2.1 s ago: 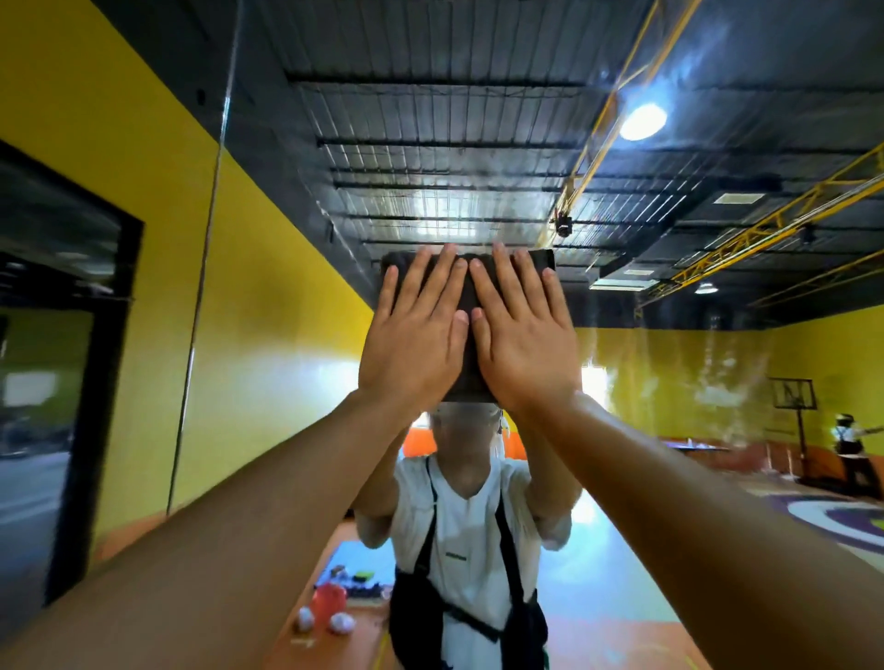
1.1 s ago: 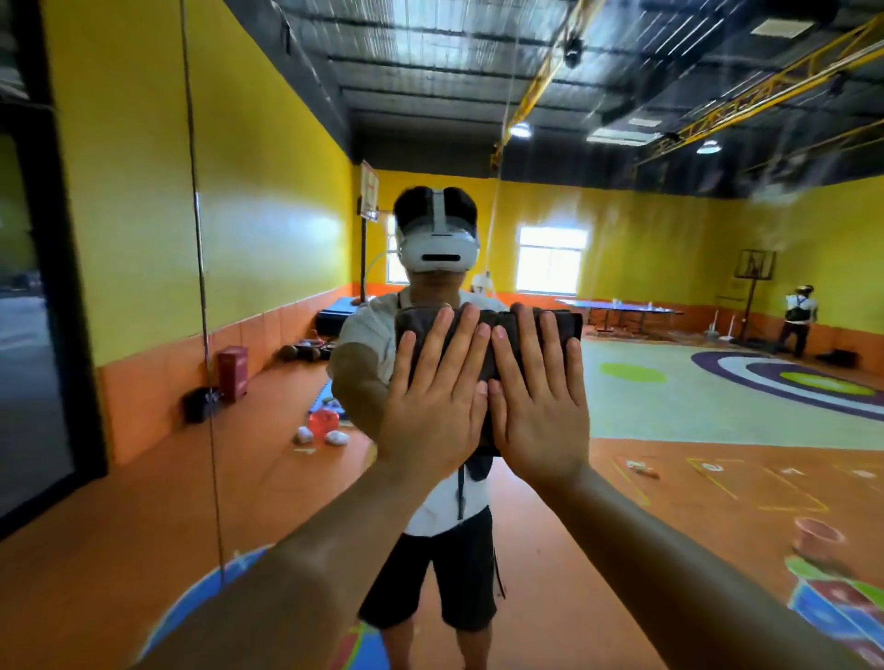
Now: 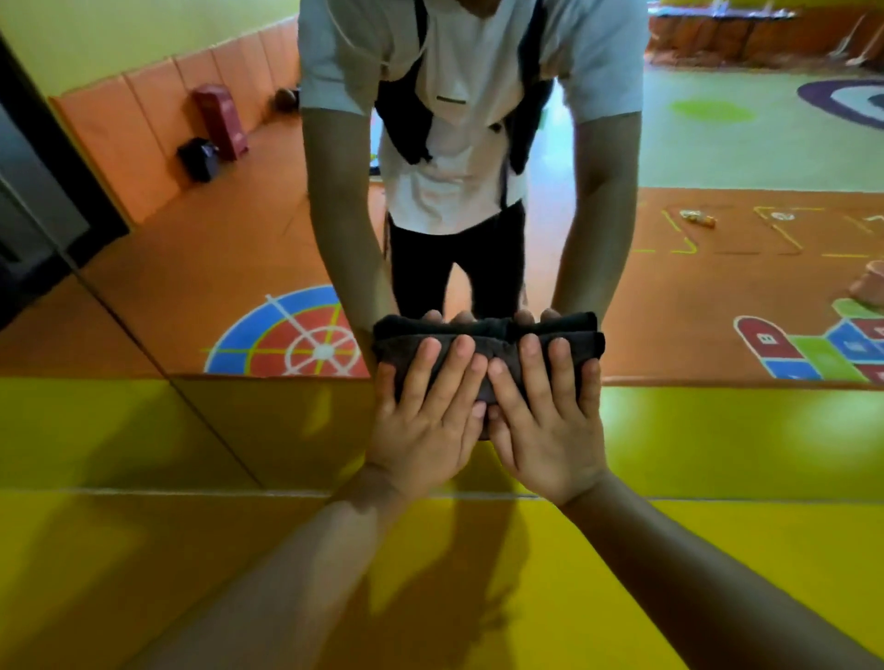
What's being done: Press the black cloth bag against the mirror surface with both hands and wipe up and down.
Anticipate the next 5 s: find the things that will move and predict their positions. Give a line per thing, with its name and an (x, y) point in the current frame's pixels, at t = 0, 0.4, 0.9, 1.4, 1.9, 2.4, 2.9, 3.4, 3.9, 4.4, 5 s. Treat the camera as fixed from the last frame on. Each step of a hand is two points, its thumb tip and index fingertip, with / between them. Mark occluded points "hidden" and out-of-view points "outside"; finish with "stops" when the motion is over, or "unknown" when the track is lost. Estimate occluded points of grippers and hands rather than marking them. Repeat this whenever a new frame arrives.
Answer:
black cloth bag: (486, 376) (464, 457) (473, 475) (548, 477) (616, 383) outside hidden hidden hidden hidden hidden
left hand: (480, 403)/(477, 349) (460, 472)/(451, 437) (467, 491)/(452, 455) (544, 490)/(540, 455) (612, 393)/(620, 328) unknown
right hand: (486, 405)/(495, 352) (470, 468)/(471, 438) (488, 492)/(478, 466) (582, 495)/(560, 465) (638, 396)/(634, 349) outside unknown

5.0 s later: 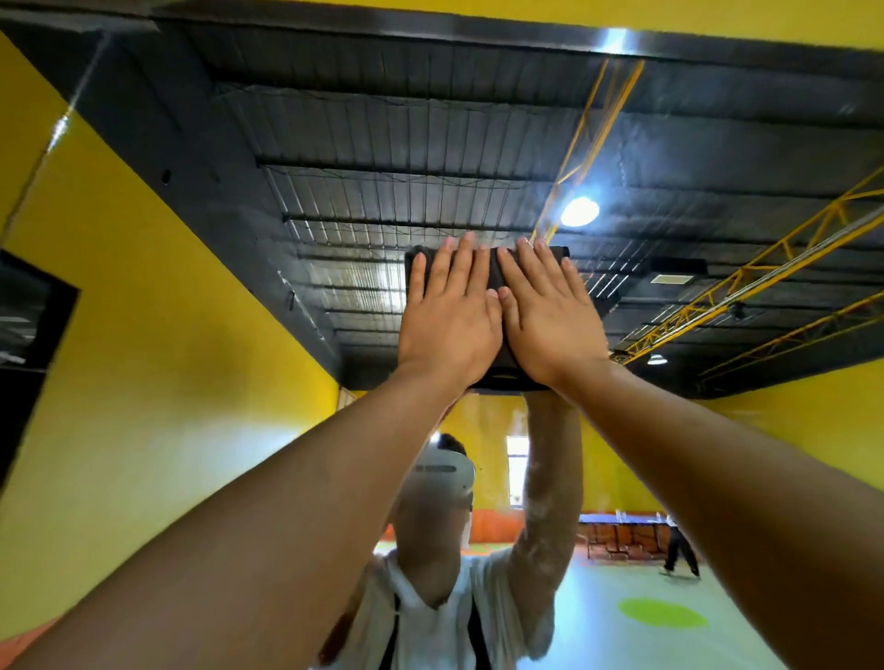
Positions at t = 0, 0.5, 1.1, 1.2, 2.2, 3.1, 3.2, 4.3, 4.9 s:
black cloth bag: (497, 315) (504, 376) (510, 493) (510, 519) outside outside outside hidden hidden
left hand: (487, 286)/(475, 239) (497, 352)/(484, 300) (500, 469)/(490, 406) (500, 498)/(489, 431) outside outside outside unknown
right hand: (505, 288)/(506, 249) (516, 354)/(514, 308) (522, 466)/(522, 412) (522, 495)/(523, 437) outside outside outside unknown

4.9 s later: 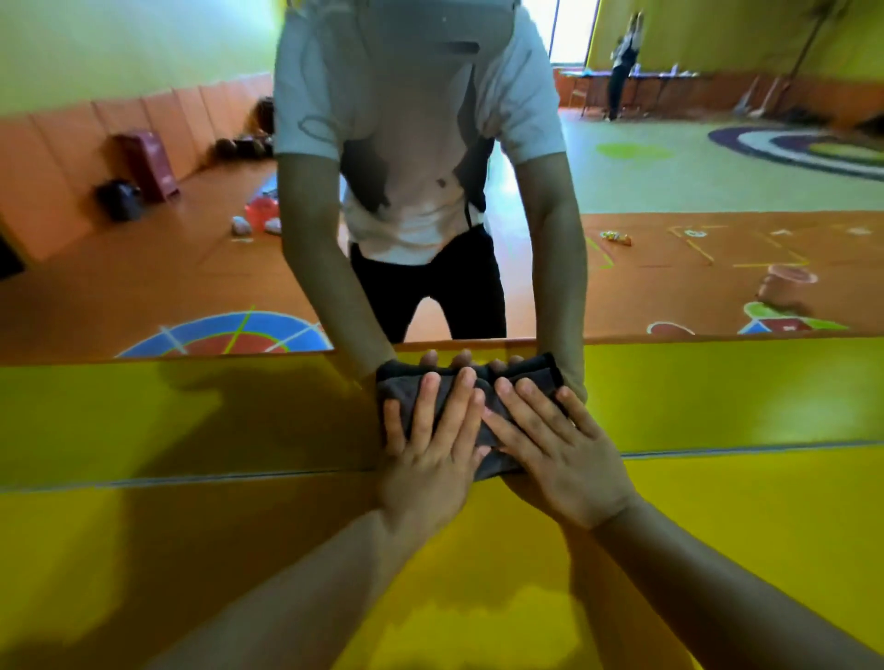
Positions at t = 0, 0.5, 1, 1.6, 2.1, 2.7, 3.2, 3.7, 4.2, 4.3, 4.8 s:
black cloth bag: (481, 420) (544, 101) hidden hidden hidden hidden hidden hidden hidden hidden hidden
left hand: (485, 438)/(471, 382) (551, 110)/outside unknown
right hand: (512, 438)/(492, 395) (589, 126)/(569, 13) unknown

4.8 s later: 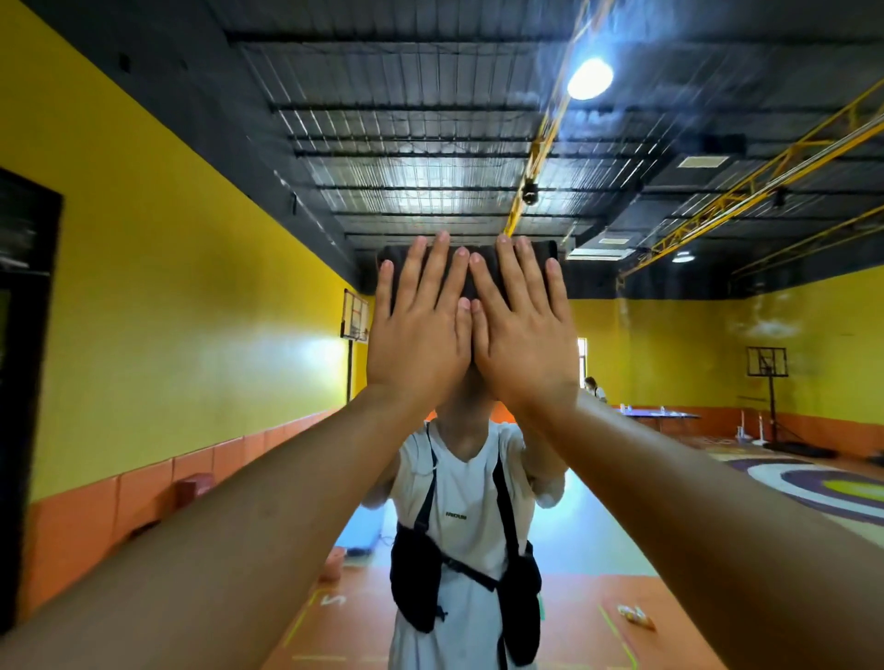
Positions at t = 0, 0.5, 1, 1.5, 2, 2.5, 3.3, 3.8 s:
black cloth bag: (471, 312) (470, 403) (471, 498) (467, 625) outside outside outside outside
left hand: (458, 298)/(453, 246) (458, 388)/(451, 331) (457, 482)/(449, 422) (458, 616)/(450, 547) outside outside outside outside
right hand: (479, 296)/(486, 251) (478, 387)/(487, 336) (479, 483)/(485, 426) (477, 619)/(482, 553) outside outside outside outside

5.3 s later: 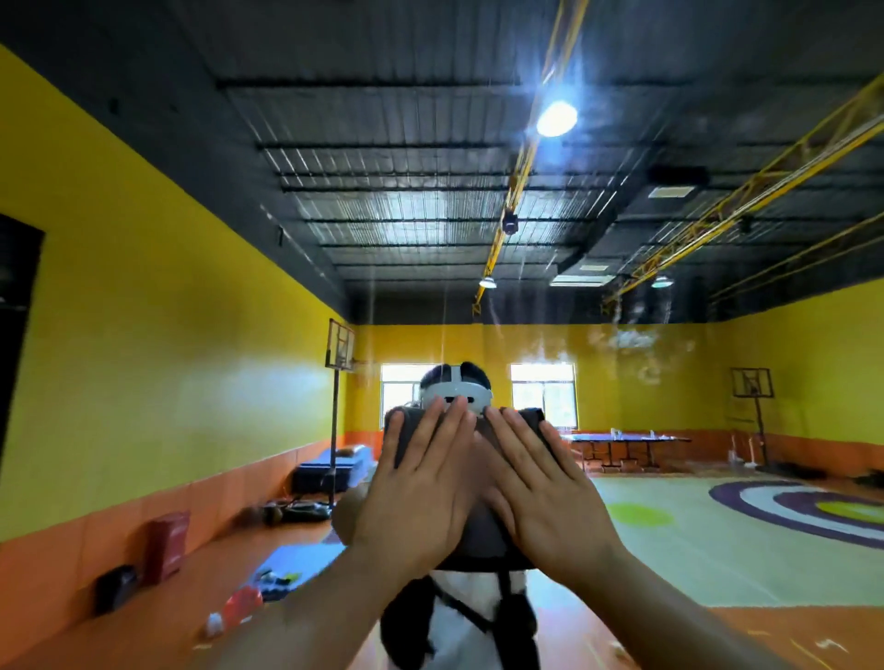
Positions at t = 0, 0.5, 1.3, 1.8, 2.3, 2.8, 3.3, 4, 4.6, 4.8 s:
black cloth bag: (477, 488) (475, 276) (462, 204) (555, 206) (617, 217) (633, 292) (641, 367) (658, 504) outside outside
left hand: (470, 474)/(459, 415) (470, 250)/(461, 207) (450, 166)/(436, 130) (554, 174)/(538, 131) (617, 191)/(599, 151) (629, 270)/(611, 226) (631, 348)/(612, 298) (647, 489)/(622, 430) outside outside
right hand: (490, 480)/(485, 427) (485, 259)/(484, 222) (468, 168)/(474, 132) (571, 173)/(565, 142) (633, 189)/(629, 153) (648, 269)/(645, 229) (653, 346)/(650, 300) (663, 486)/(661, 433) outside outside

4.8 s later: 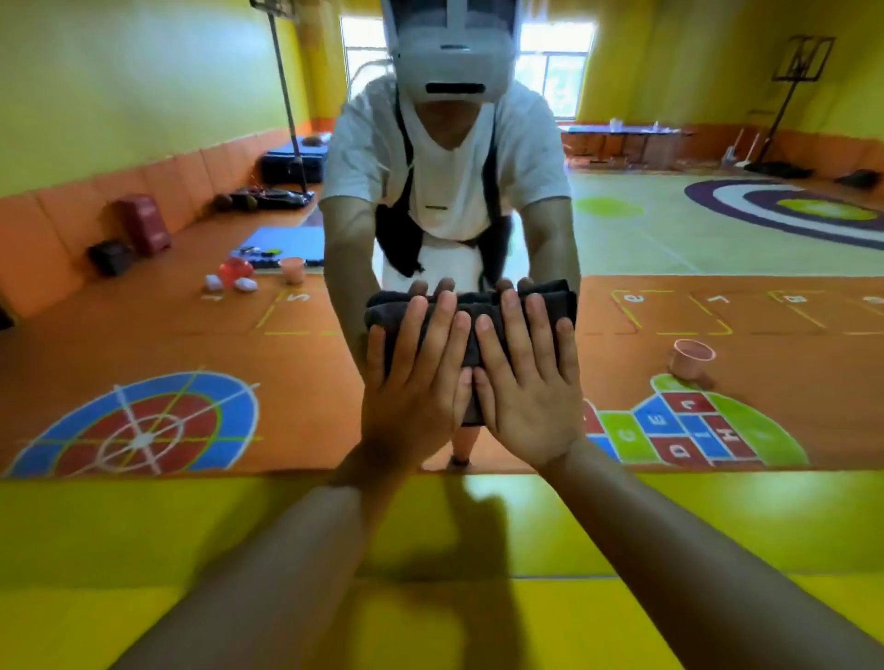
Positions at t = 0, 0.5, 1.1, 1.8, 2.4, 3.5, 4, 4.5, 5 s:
black cloth bag: (471, 356) (465, 485) (459, 558) (554, 555) (601, 431) outside hidden hidden hidden
left hand: (466, 363)/(462, 309) (460, 494)/(454, 460) (458, 569)/(449, 543) (555, 569)/(553, 535) (599, 429)/(604, 378) unknown
right hand: (479, 363)/(485, 307) (469, 492)/(472, 459) (464, 567)/(468, 542) (574, 560)/(562, 540) (608, 431)/(618, 387) unknown

